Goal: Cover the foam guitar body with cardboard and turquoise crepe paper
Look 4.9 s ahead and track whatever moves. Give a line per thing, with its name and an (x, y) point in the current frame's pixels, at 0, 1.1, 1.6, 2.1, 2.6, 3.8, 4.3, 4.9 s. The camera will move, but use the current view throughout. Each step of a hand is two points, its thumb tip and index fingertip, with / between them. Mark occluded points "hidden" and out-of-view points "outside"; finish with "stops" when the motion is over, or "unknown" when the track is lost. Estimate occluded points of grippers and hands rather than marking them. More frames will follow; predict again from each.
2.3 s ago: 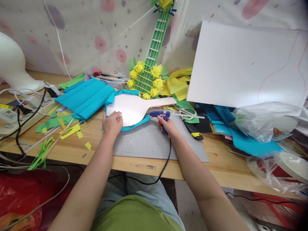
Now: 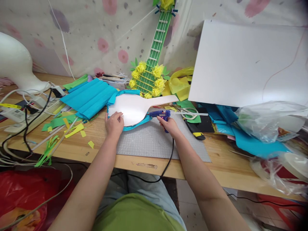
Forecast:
blue hot glue gun: (162, 115) (160, 116) (159, 117) (156, 121) (154, 123) (168, 115) (174, 115) (175, 116)
left hand: (120, 117)/(124, 115) (120, 118)/(124, 115) (120, 117)/(124, 115) (120, 118)/(124, 115) (120, 118)/(124, 115) (120, 117)/(124, 115) (129, 120)/(130, 116) (129, 129)/(132, 122)
right hand: (157, 116)/(161, 124) (154, 119)/(159, 123) (154, 120)/(158, 123) (153, 125)/(156, 124) (151, 127)/(155, 126) (163, 117)/(166, 120) (170, 119)/(177, 119) (149, 123)/(146, 121)

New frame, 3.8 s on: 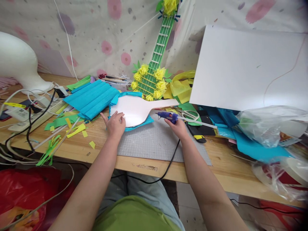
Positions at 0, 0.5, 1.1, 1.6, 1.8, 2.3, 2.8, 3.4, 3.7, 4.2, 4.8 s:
left hand: (122, 118)/(126, 116) (130, 121)/(131, 117) (131, 130)/(133, 123) (131, 127)/(134, 123) (131, 126)/(135, 123) (132, 125)/(134, 123) (139, 129)/(136, 119) (137, 123)/(137, 117) (136, 123)/(138, 117) (135, 122)/(137, 117) (144, 125)/(139, 114)
right hand: (164, 119)/(167, 122) (171, 121)/(178, 121) (150, 125)/(148, 122) (148, 119)/(146, 120) (147, 117)/(146, 118) (142, 125)/(141, 123) (140, 121)/(140, 121) (149, 124)/(149, 119) (153, 122)/(148, 121) (149, 118)/(146, 119) (143, 117)/(142, 115)

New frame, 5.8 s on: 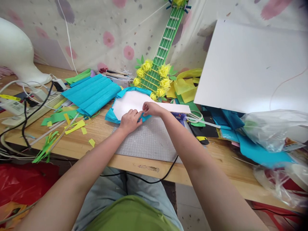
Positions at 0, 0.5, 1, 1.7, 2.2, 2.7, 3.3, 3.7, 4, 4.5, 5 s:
right hand: (144, 116)/(143, 111) (143, 114)/(141, 112) (151, 113)/(150, 111) (149, 116)/(151, 119) (153, 115)/(152, 119) (151, 119)/(150, 119) (150, 123)/(148, 121) (146, 127)/(144, 125) (151, 121)/(149, 120) (151, 119)/(150, 119) (152, 119)/(151, 118)

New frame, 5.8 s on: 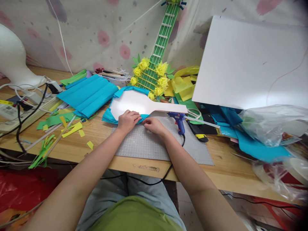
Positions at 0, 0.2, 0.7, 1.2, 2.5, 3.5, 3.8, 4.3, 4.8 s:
left hand: (141, 117)/(141, 116) (141, 117)/(141, 116) (141, 121)/(141, 115) (133, 123)/(135, 114) (132, 124)/(135, 117) (122, 122)/(127, 118) (122, 121)/(127, 119) (115, 118)/(121, 118) (119, 115)/(120, 115)
right hand: (145, 125)/(141, 125) (144, 125)/(141, 126) (144, 125)/(139, 126) (137, 122)/(139, 114) (136, 120)/(140, 114) (130, 124)/(139, 112) (127, 123)/(137, 110) (128, 122)/(137, 113) (128, 122)/(136, 113)

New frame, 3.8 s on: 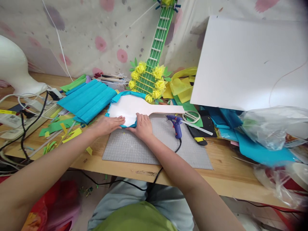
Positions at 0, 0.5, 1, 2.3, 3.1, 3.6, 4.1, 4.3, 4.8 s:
blue hot glue gun: (176, 122) (176, 122) (176, 122) (180, 118) (129, 121) (128, 122) (131, 123) (132, 122) (128, 122)
white foam guitar body edged with turquoise crepe paper: (130, 109) (130, 109) (131, 109) (127, 111) (125, 111) stops
left hand: (120, 126)/(126, 123) (114, 123)/(120, 122) (117, 120)/(118, 119) (115, 130)/(117, 131) stops
right hand: (125, 128)/(135, 114) (126, 127)/(135, 117) (126, 128)/(134, 117) (173, 121)/(175, 124) (125, 126)/(131, 124) (125, 128)/(131, 125) (128, 129)/(133, 125) (130, 129)/(134, 125) (125, 129)/(132, 125)

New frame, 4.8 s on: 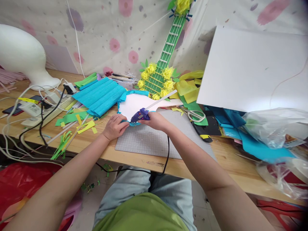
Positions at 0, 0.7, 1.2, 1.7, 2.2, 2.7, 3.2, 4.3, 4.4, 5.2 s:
blue hot glue gun: (141, 116) (143, 116) (141, 116) (152, 112) (186, 111) (182, 117) stops
left hand: (127, 125)/(129, 125) (127, 125)/(129, 125) (127, 125)/(129, 125) (130, 128)/(129, 122) (130, 127)/(129, 119) (129, 125)/(130, 120) (129, 121)/(128, 120) (136, 123)/(132, 119) (137, 124)/(133, 121) (139, 122)/(136, 120)
right hand: (138, 122)/(143, 119) (139, 122)/(143, 120) (138, 122)/(142, 118) (148, 116)/(152, 121) (181, 110)/(180, 115) (175, 123)/(183, 124) (134, 122)/(134, 120) (135, 120)/(136, 120) (137, 120)/(138, 121) (138, 124)/(139, 121)

